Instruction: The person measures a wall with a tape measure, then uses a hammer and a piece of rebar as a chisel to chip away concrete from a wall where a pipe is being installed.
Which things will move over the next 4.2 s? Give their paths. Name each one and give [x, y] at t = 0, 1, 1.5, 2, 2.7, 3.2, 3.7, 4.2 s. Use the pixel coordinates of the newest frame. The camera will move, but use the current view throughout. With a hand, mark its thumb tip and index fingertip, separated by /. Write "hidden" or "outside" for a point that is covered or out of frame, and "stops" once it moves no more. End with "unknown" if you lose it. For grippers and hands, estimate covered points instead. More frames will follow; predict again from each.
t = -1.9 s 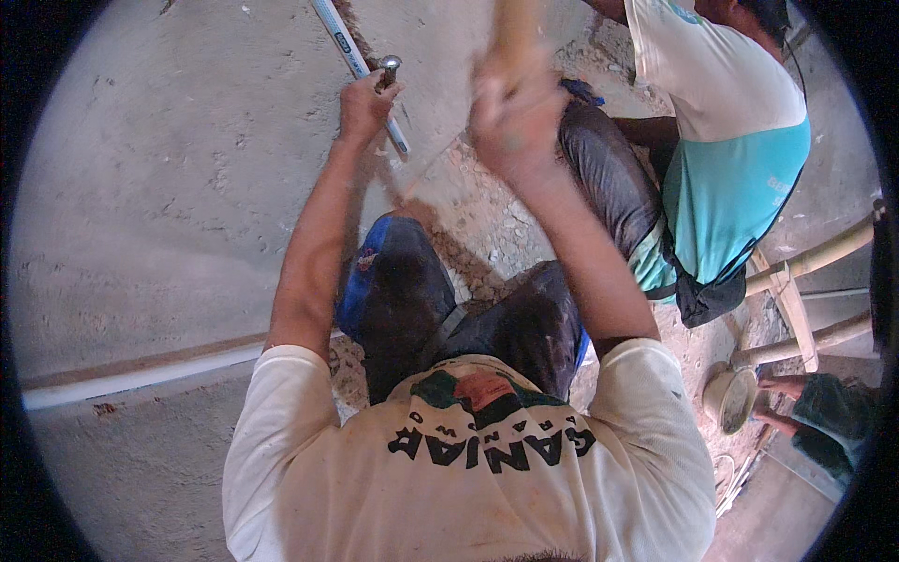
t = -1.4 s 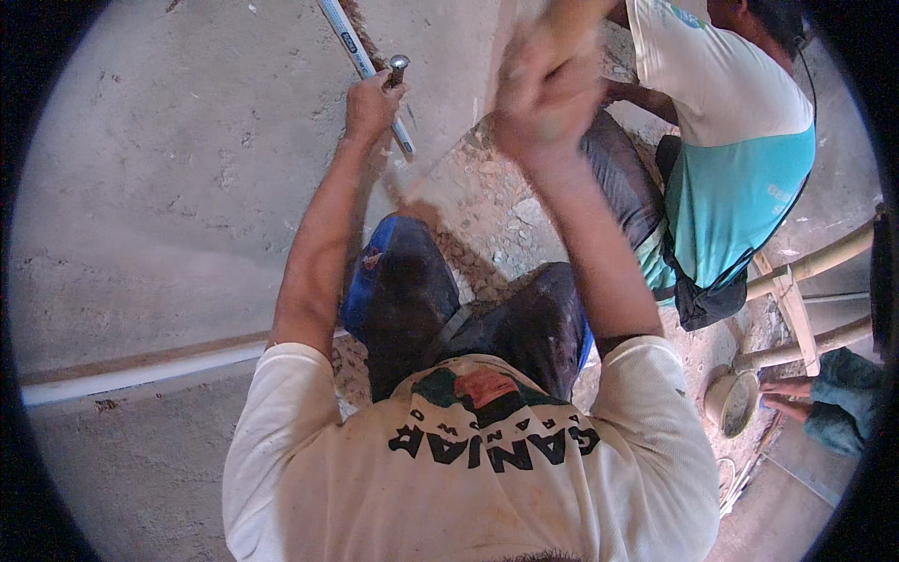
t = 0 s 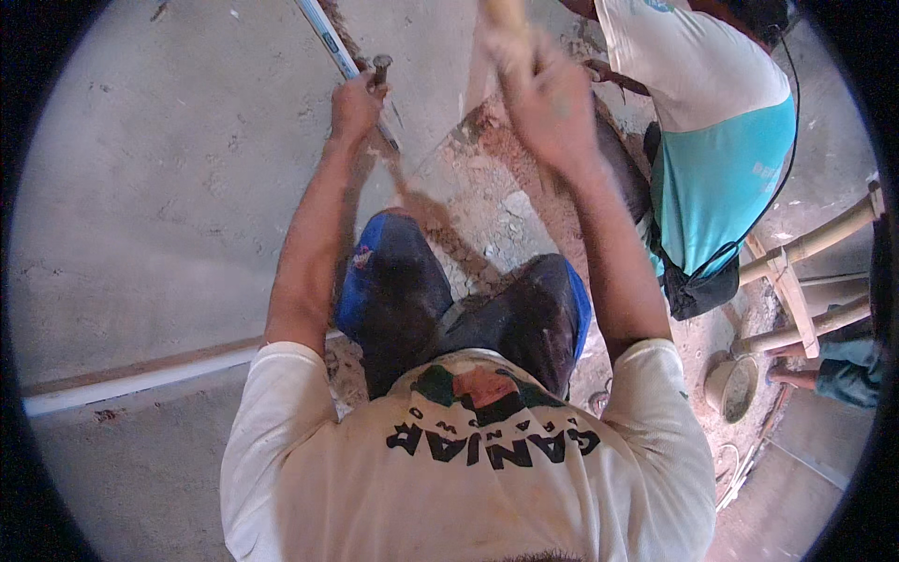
hammer with wooden handle: [506, 20] [469, 53] [456, 69] [448, 85] [520, 243] [515, 258] [514, 255] [524, 279]
steel rebar chisel: [379, 73] [382, 73] [391, 67] [386, 74] [458, 141] [446, 173] [481, 199] [512, 251]
left hand: [389, 82]/[382, 74] [388, 84]/[378, 73] [395, 76]/[384, 68] [393, 89]/[384, 82] [456, 147]/[453, 137] [447, 183]/[447, 173] [470, 204]/[480, 196] [502, 243]/[514, 237]
right hand: [496, 53]/[504, 43] [483, 111]/[503, 104] [467, 112]/[489, 110] [460, 131]/[479, 128] [513, 265]/[514, 269] [500, 274]/[509, 272] [502, 261]/[514, 253] [515, 229]/[506, 229]

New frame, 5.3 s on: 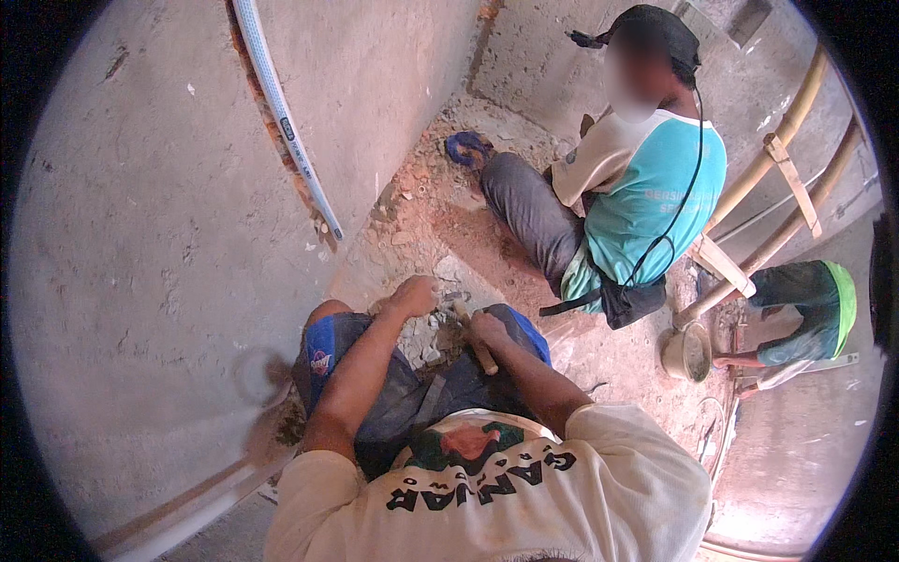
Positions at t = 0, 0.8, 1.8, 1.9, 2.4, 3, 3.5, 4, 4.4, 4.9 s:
hammer with wooden handle: [466, 320] [474, 331] [467, 315] [465, 317] [474, 332] [472, 329] [478, 335] [472, 331] [466, 319] [466, 319]
steel rebar chisel: hidden [474, 176] hidden hidden [465, 280] [533, 20] [460, 264] [459, 248] [477, 307] [484, 306]
left hand: [433, 299]/[434, 293] [424, 297]/[425, 292] [427, 303]/[422, 293] [425, 303]/[422, 295] [423, 302]/[419, 296] [424, 298]/[419, 290] [439, 291]/[437, 292] [442, 302]/[437, 300] [476, 345]/[480, 325] [475, 356]/[480, 338]
right hand: [464, 327]/[477, 323] [470, 201]/[470, 208] [466, 331]/[470, 324] [464, 334]/[468, 326] [465, 299]/[476, 298] [529, 61]/[526, 79] [462, 278]/[464, 284] [467, 266]/[472, 277] [488, 322]/[493, 321] [490, 319]/[493, 322]

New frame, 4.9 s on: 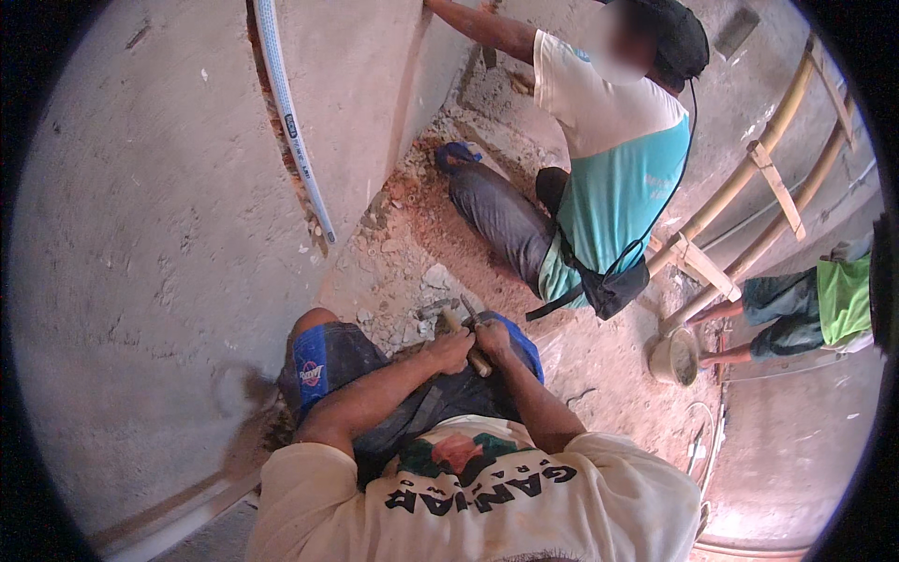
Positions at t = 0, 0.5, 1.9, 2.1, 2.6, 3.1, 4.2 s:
hammer with wooden handle: [454, 323] [454, 325] [463, 342] [464, 342] [463, 340] [465, 344] [460, 335]
left hand: [463, 360]/[468, 342] [463, 361]/[464, 345] [449, 333]/[451, 327] [448, 331]/[450, 326] [449, 333]/[449, 321] stops

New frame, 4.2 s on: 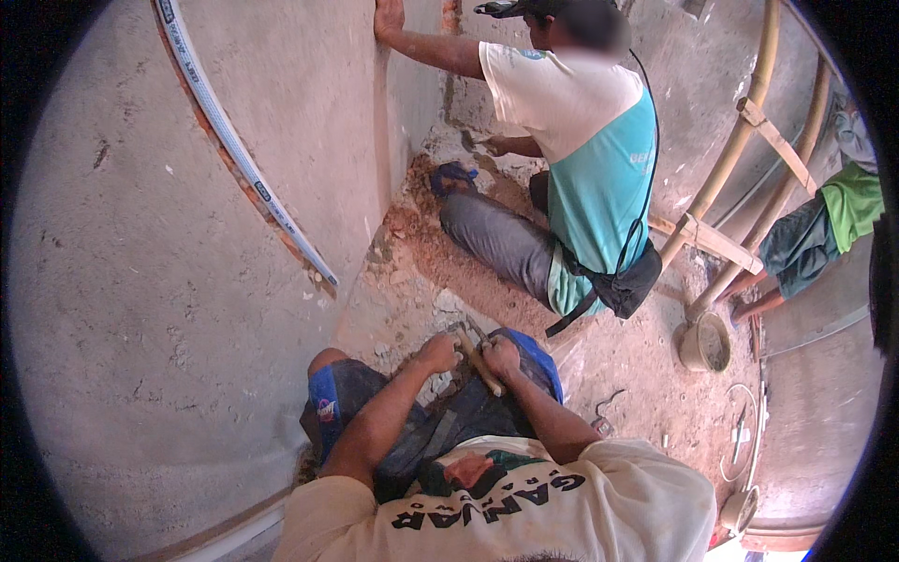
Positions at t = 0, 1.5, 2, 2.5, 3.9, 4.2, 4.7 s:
hammer with wooden handle: [475, 357] [476, 359] [479, 359] [481, 362] [467, 349] [463, 350] [454, 355]
steel rebar chisel: [479, 333] [477, 317] [449, 214] [461, 313] [432, 329] [421, 313] [391, 260]
left hand: [461, 357]/[458, 345] [461, 358]/[458, 346] [461, 351]/[456, 339] [458, 348]/[455, 341] [429, 339]/[428, 329] [430, 323]/[426, 317] [408, 265]/[397, 267]
right hand: [486, 344]/[490, 344] [483, 328]/[488, 329] [454, 227]/[461, 221] [472, 322]/[476, 316] [463, 362]/[464, 350] [459, 375]/[465, 356] [452, 372]/[449, 357]

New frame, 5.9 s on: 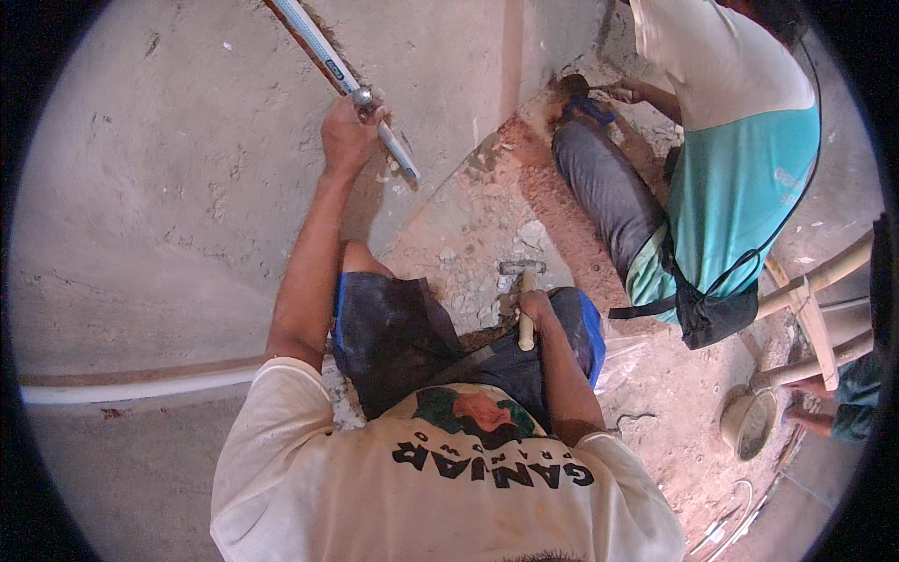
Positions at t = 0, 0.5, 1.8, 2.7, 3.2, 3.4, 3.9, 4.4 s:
hammer with wooden handle: [527, 288] [517, 248] [527, 114] [441, 53] [445, 69] [668, 66] [656, 17] [551, 32]
steel rebar chisel: [365, 104] [369, 116] [376, 113] [378, 113] [378, 111] [386, 108] stops
right hand: [517, 304]/[521, 306] [509, 282]/[520, 265] [414, 172]/[451, 149] [422, 150]/[459, 128] [443, 145]/[474, 133] [443, 144]/[473, 123] [481, 98]/[493, 87] [472, 98]/[489, 103]

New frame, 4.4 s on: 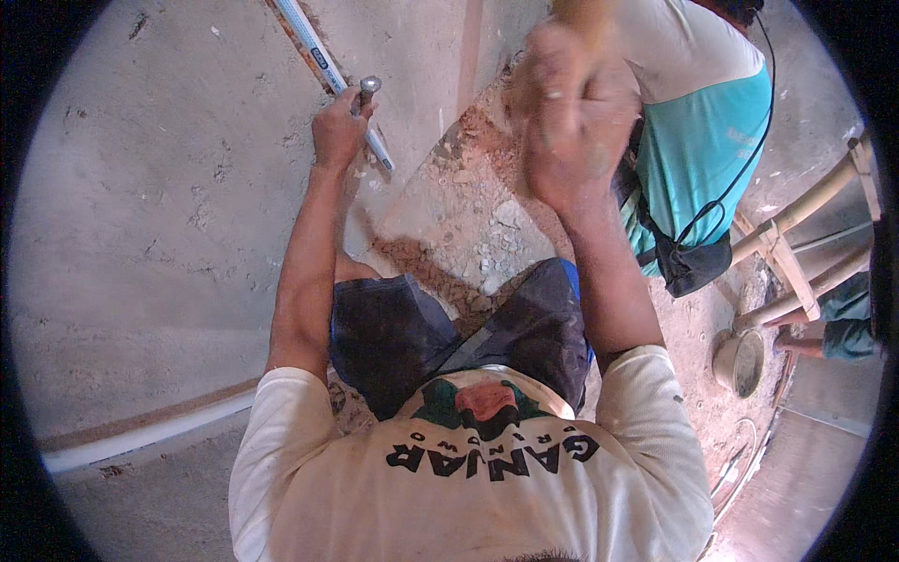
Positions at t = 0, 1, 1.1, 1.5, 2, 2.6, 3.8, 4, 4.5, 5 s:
hammer with wooden handle: [583, 17] [470, 64] [555, 31] [458, 125] [528, 185] [525, 213] [518, 230] [521, 230] [515, 217] [518, 189]
steel rebar chisel: [365, 94] [371, 94] [369, 93] [378, 106] [407, 127] [333, 118] [341, 132] [339, 126] [348, 93] [361, 90]
left hand: [375, 104]/[360, 92] [373, 103]/[361, 90] [373, 105]/[362, 93] [380, 114]/[375, 101] [406, 135]/[406, 122] [350, 116]/[347, 110] [358, 130]/[354, 122] [357, 127]/[354, 119] [360, 107]/[352, 102] [367, 106]/[356, 101]
right hand: [517, 67]/[518, 75] [476, 122]/[489, 120] [506, 79]/[511, 81] [461, 163]/[474, 160] [517, 218]/[521, 233] [510, 242]/[515, 251] [507, 259]/[510, 264] [507, 258]/[511, 267] [504, 251]/[512, 258] [505, 224]/[512, 233]

